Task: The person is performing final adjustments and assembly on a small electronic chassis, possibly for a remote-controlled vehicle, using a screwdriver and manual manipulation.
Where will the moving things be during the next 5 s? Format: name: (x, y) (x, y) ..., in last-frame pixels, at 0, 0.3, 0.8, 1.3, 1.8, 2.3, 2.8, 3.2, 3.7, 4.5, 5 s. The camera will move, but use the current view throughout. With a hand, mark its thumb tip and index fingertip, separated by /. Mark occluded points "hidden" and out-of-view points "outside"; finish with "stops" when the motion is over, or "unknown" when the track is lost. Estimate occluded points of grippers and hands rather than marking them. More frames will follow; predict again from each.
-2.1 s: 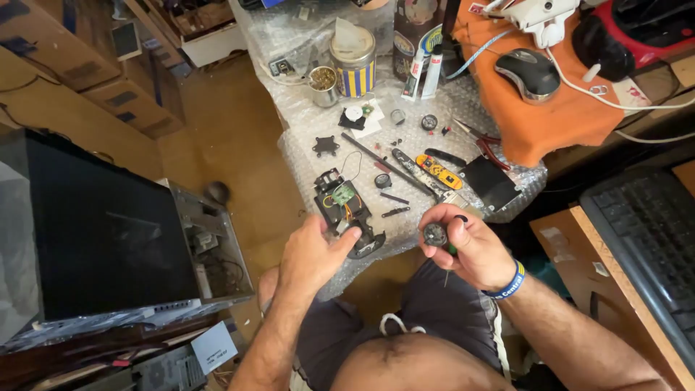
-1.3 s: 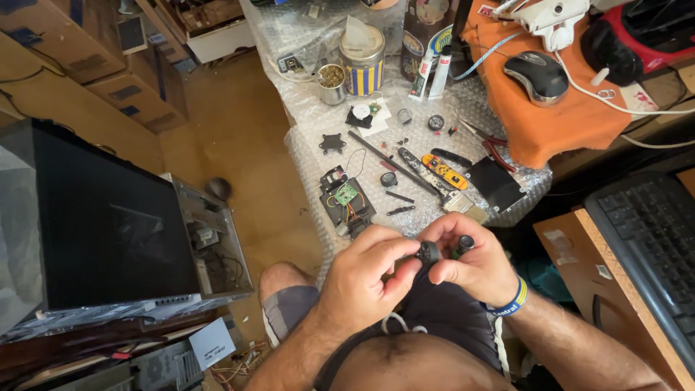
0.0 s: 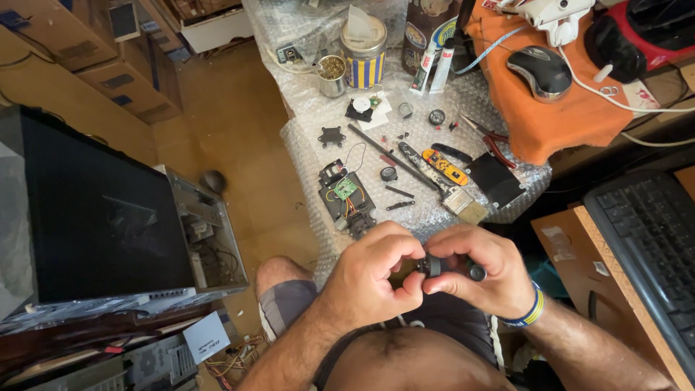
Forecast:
black and green precision screwdriver: (471, 269) (473, 268) (476, 274) (476, 282) (466, 266) (460, 274) (443, 276) (431, 212) (409, 188) (413, 197) (413, 194)
small black toy wheel: (431, 266) (432, 267) (432, 270) (424, 269) (421, 263) (413, 262) (405, 275) (397, 228) (381, 211) stops
left hand: (416, 274)/(420, 257) (414, 273)/(421, 258) (413, 277)/(421, 259) (421, 276)/(412, 261) (408, 266)/(404, 263) (400, 256)/(390, 267) (390, 284)/(388, 276) (325, 248)/(321, 238) (330, 227)/(321, 219) (328, 207)/(335, 201) (327, 209)/(337, 209)
right hand: (429, 291)/(437, 256) (430, 290)/(434, 259) (432, 293)/(439, 260) (427, 290)/(433, 257) (424, 286)/(423, 251) (422, 272)/(418, 256) (410, 291)/(408, 277) (401, 234)/(401, 221) (384, 212)/(381, 202) (384, 210)/(379, 202) (387, 218)/(383, 201)

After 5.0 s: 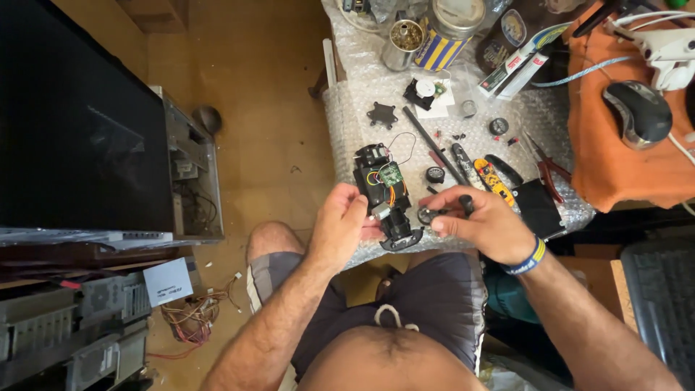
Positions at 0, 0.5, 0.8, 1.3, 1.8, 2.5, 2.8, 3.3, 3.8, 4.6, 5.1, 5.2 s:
black toy car chassis with green circuit board: (386, 193) (389, 192) (396, 195) (400, 194) (403, 192) (402, 192) (403, 192) (404, 193) (402, 194) (397, 192) stops
black and green precision screwdriver: (467, 209) (467, 219) (475, 222) (466, 239) (464, 240) (473, 231) (481, 228) (475, 239) (467, 242) (465, 235) (479, 222) (481, 223)
small black toy wheel: (427, 215) (429, 219) (430, 225) (436, 220) stops
left hand: (361, 196)/(370, 198) (364, 200)/(372, 198) (367, 205)/(374, 203) (373, 208)/(379, 206) (378, 207)/(383, 203) (375, 204)/(383, 202) (376, 206)/(384, 203) (374, 206)/(382, 204) (374, 206)/(385, 205) (369, 205)/(381, 200) stops
right hand: (430, 225)/(429, 205) (431, 230)/(427, 216) (442, 226)/(433, 221) (444, 227)/(436, 218) (442, 226)/(436, 219) (441, 226)/(432, 219) (446, 226)/(439, 215) (447, 228)/(443, 218) (439, 222)/(441, 212) (438, 221)/(438, 213) (443, 218)/(444, 217) (443, 218)/(442, 215)

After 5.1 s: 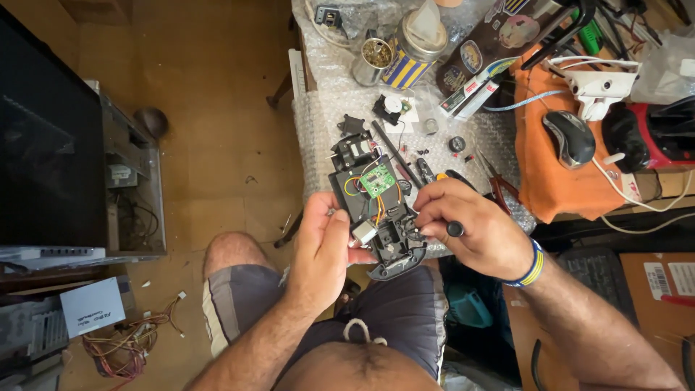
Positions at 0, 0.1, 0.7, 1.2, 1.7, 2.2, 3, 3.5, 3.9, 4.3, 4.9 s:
black toy car chassis with green circuit board: (374, 202) (373, 202) (376, 202) (377, 200) (374, 198) (378, 205) (374, 207) (372, 207) (374, 207) (370, 210) (390, 219)
black and green precision screwdriver: (454, 229) (456, 230) (434, 247) (436, 240) (443, 211) (461, 219) (454, 212) (450, 213) (449, 215) (464, 213) (499, 240)
small black toy wheel: (414, 226) (413, 227) (408, 224) (409, 224) (413, 221) (423, 220) (421, 222) (418, 223) (419, 224) (420, 228) (438, 243)
left hand: (343, 216)/(355, 208) (343, 215)/(355, 206) (345, 214)/(356, 207) (345, 213)/(356, 206) (345, 212)/(356, 205) (363, 234)/(360, 212) (366, 248)/(374, 221) (364, 247)/(368, 214) (364, 248)/(367, 210) (357, 249)/(364, 219) (371, 262)/(379, 219)
right hand: (420, 226)/(420, 224) (420, 226)/(419, 223) (409, 233)/(412, 225) (413, 228)/(414, 220) (411, 224)/(417, 198) (426, 227)/(427, 213) (421, 231)/(420, 212) (417, 232)/(417, 215) (417, 233)/(418, 214) (438, 221)/(423, 213) (465, 250)/(448, 232)

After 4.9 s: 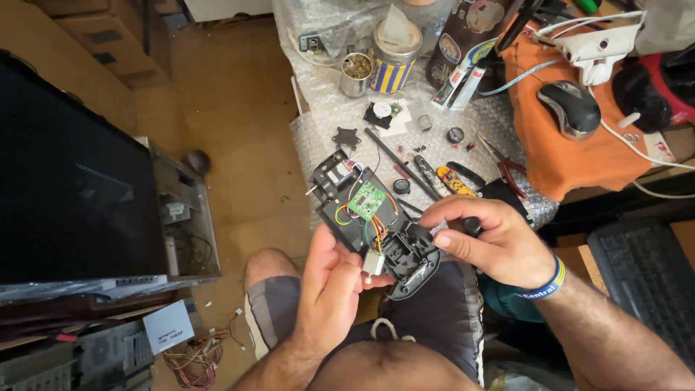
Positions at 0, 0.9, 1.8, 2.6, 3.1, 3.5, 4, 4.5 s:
black toy car chassis with green circuit board: (370, 219) (368, 226) (304, 226) (318, 225) (334, 220) (349, 216) (364, 221) (371, 219)
black and green precision screwdriver: (471, 226) (499, 224) hidden (468, 217) (479, 231) (478, 236) (503, 236) (523, 259)
small black toy wheel: (419, 236) (420, 229) (351, 216) (364, 215) (383, 211) (396, 211) (412, 211) (417, 212)
small black toy wheel: (402, 187) (402, 187) (398, 185) (429, 199) (448, 198) (454, 203) (462, 228) (475, 245)
left hand: (356, 261)/(360, 221) (362, 265)/(363, 232) (307, 263)/(301, 229) (320, 263)/(314, 244) (337, 258)/(335, 236) (353, 258)/(346, 229) (370, 258)/(355, 220) (373, 259)/(363, 227)
right hand: (438, 240)/(423, 225) (466, 225)/(451, 217) (415, 194)/(397, 179) (444, 207)/(433, 199) (456, 213)/(460, 204) (454, 218)/(459, 201) (467, 242)/(467, 218) (481, 257)/(489, 242)

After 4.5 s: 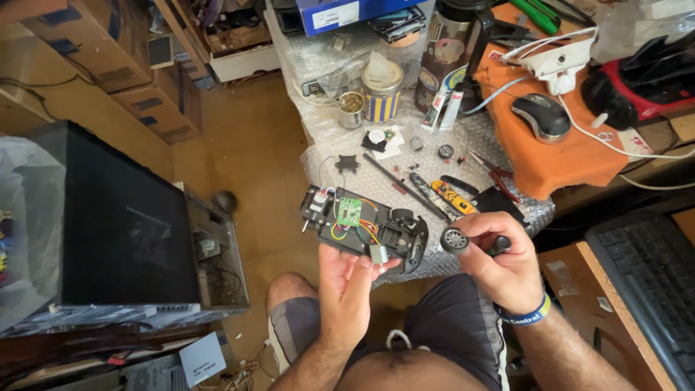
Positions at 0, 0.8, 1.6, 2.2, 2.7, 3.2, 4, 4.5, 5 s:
black toy car chassis with green circuit board: (363, 225) (379, 231) (380, 227) (377, 228) (376, 229) (373, 236) (368, 239) (373, 237) (375, 240)
black and green precision screwdriver: (497, 248) (510, 247) (437, 270) (433, 267) (434, 249) (434, 231) (521, 238) (496, 280) (506, 289)
small black toy wheel: (402, 216) (417, 218) (417, 215) (410, 215) hidden hidden hidden hidden hidden
small black toy wheel: (454, 240) (483, 242) hidden hidden hidden hidden (494, 237) (451, 277) (451, 279)
left hand: (367, 259)/(357, 232) (389, 265)/(374, 237) (387, 258)/(375, 231) (383, 259)/(377, 239) (384, 261)/(374, 234) (379, 265)/(363, 232) (380, 269)/(360, 239) (386, 266)/(364, 234) (387, 269)/(361, 235)
right hand: (460, 249)/(467, 236) (494, 249)/(480, 228) (406, 276)/(424, 242) (409, 259)/(419, 245) (413, 243)/(415, 229) (409, 237)/(410, 216) (484, 252)/(479, 229) (453, 297)/(453, 275) (454, 299)/(469, 279)

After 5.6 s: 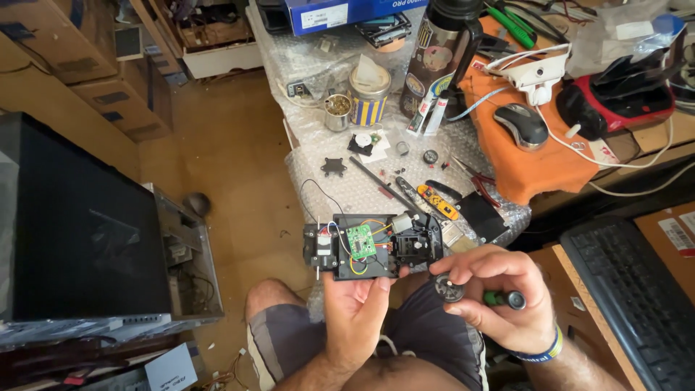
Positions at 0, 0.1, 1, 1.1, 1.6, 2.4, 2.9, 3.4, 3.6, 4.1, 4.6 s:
black toy car chassis with green circuit board: (371, 245) (371, 245) (369, 247) (369, 247) (369, 246) (370, 250) (371, 256) (373, 259) (372, 261) (370, 259) (367, 256)
black and green precision screwdriver: (504, 299) (501, 297) (503, 294) (502, 299) (502, 303) (473, 331) (453, 326) (450, 319) (448, 321) (440, 315) (465, 312)
small black toy wheel: (448, 287) (447, 287) (463, 299) (468, 305) (473, 294) (427, 288) (414, 280) (410, 275) (410, 276) (405, 273) (411, 273)
left hand: (387, 278)/(360, 242) (386, 277)/(358, 239) (385, 280)/(351, 238) (383, 279)/(349, 239) (383, 278)/(351, 239) (388, 284)/(363, 250) (387, 289)/(370, 259) (388, 292)/(381, 261) (391, 293)/(383, 263) (384, 286)/(376, 249) (383, 287)/(378, 257)
right hand: (453, 308)/(475, 275) (450, 306)/(464, 268) (461, 322)/(464, 290) (473, 326)/(469, 300) (475, 309)/(453, 286) (435, 302)/(441, 291) (418, 293)/(425, 286) (416, 286)/(422, 279) (417, 288)/(421, 282) (412, 284)/(412, 274) (425, 289)/(433, 271)

